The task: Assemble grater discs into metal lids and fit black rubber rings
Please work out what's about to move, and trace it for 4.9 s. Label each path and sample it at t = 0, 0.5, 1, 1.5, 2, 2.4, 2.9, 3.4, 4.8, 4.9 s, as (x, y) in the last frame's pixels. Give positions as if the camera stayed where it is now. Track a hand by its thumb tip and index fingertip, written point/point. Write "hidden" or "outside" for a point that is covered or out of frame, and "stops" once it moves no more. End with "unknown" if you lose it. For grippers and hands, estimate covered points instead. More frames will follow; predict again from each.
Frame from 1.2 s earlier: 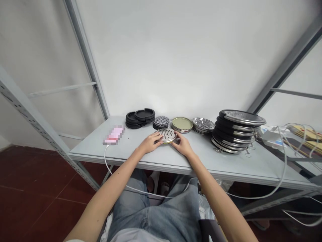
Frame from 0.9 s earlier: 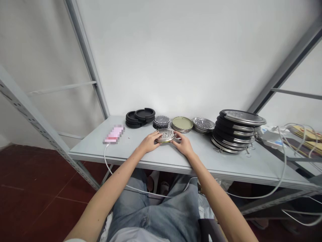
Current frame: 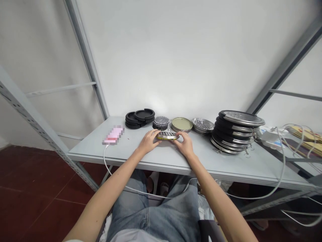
left hand: (160, 141)/(161, 131) (158, 139)/(160, 134) (158, 139)/(160, 135) (161, 141)/(164, 136) (159, 139)/(162, 133) (161, 140)/(164, 136) (159, 139)/(160, 131) (160, 140)/(163, 136) stops
right hand: (173, 139)/(175, 136) (174, 138)/(175, 133) (175, 137)/(175, 132) (171, 140)/(171, 138) (176, 137)/(175, 132) (172, 139)/(171, 136) (175, 137)/(175, 133) (173, 139)/(173, 134) (172, 144)/(168, 140) (171, 145)/(168, 140)

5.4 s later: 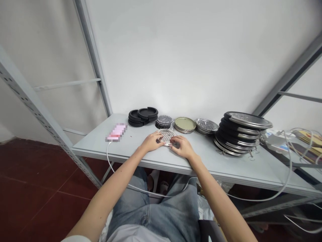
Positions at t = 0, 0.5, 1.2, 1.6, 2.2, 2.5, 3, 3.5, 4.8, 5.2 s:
round metal tin with perforated top: (167, 137) (170, 140) (173, 139) (172, 138) (172, 138) (172, 138) (172, 138) (174, 137) stops
black round rubber holder: (148, 112) (148, 112) (148, 112) (148, 112) (150, 112) (152, 112) (158, 110) (163, 116) (153, 135) (153, 133)
left hand: (165, 143)/(165, 138) (165, 141)/(168, 136) (166, 130)/(165, 125) (151, 116)/(150, 112) (155, 117)/(157, 114) (156, 118)/(158, 115) (160, 116)/(160, 113) (158, 123)/(162, 120) (152, 135)/(147, 129) (144, 134)/(149, 127)
right hand: (171, 146)/(170, 142) (174, 139)/(175, 132) (177, 138)/(178, 133) (177, 138)/(178, 134) (177, 138)/(178, 134) (177, 138)/(178, 134) (178, 138)/(178, 134) (183, 138)/(180, 134) (183, 136)/(187, 133) (182, 137)/(189, 131)

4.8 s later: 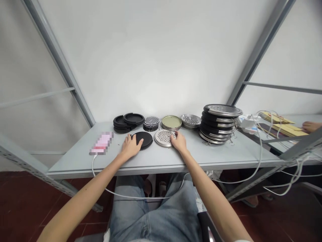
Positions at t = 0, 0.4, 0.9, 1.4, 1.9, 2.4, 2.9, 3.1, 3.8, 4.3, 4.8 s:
round metal tin with perforated top: (165, 138) (165, 139) (169, 135) (161, 138) (157, 141) (155, 139) stops
black round rubber holder: (141, 140) (141, 138) (145, 142) (151, 142) stops
left hand: (141, 140)/(135, 135) (133, 140)/(136, 132) (136, 140)/(143, 132) (154, 152)/(150, 131) (153, 153)/(152, 137) (153, 152)/(150, 137) unknown
right hand: (171, 135)/(175, 132) (170, 136)/(176, 129) (176, 133)/(178, 129) (166, 138)/(167, 131) (163, 138)/(165, 132) (161, 140)/(162, 134) (159, 146)/(161, 133) (159, 147)/(161, 134) (162, 141)/(161, 135) stops

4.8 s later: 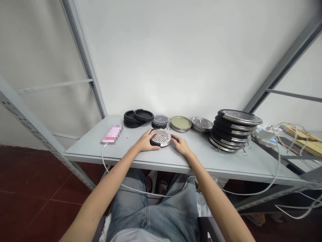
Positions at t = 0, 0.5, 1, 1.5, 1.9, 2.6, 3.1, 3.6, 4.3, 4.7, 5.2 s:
left hand: (160, 150)/(157, 132) (160, 150)/(157, 132) (160, 150)/(157, 132) (160, 146)/(157, 132) (159, 140)/(156, 130) (160, 142)/(157, 128) (159, 142)/(157, 131) (160, 144)/(158, 132) (161, 148)/(158, 134) (156, 146)/(158, 134) (160, 149)/(156, 140)

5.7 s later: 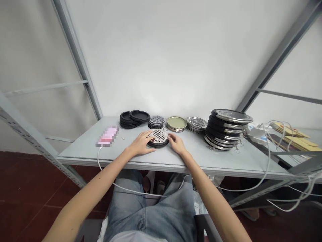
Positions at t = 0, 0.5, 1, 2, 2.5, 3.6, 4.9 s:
round metal tin with perforated top: (157, 136) (161, 138) (161, 139) (191, 138) stops
black round rubber holder: (157, 140) (160, 142) (161, 143) (191, 140) stops
left hand: (155, 150)/(156, 139) (161, 150)/(159, 140) (158, 150)/(158, 139) (162, 141)/(164, 136) (154, 139)/(156, 138) (155, 140)/(156, 138) (156, 142)/(156, 137)
right hand: (168, 137)/(166, 135) (168, 137)/(168, 134) (170, 142)/(167, 137) (188, 144)/(190, 140) (188, 143)/(189, 139) (166, 138)/(164, 135) (164, 138)/(162, 137)

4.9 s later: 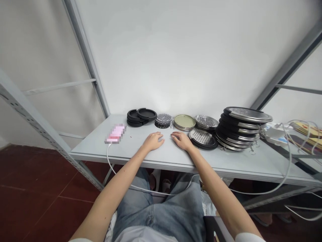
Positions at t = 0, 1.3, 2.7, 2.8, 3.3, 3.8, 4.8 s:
metal lid with olive-gold interior: (185, 121) (185, 121) (185, 121) (184, 121) (183, 120) (169, 135) (166, 137)
left hand: (164, 140)/(164, 136) (163, 139)/(163, 135) (163, 139)/(163, 136) (163, 139)/(163, 136) (163, 138)/(163, 134) (157, 132)/(157, 126) (164, 140)/(162, 133)
right hand: (172, 136)/(170, 136) (172, 137)/(170, 136) (184, 126)/(182, 128) (184, 125)/(182, 127) (181, 123)/(178, 120) (168, 141)/(165, 137) (176, 135)/(173, 132)

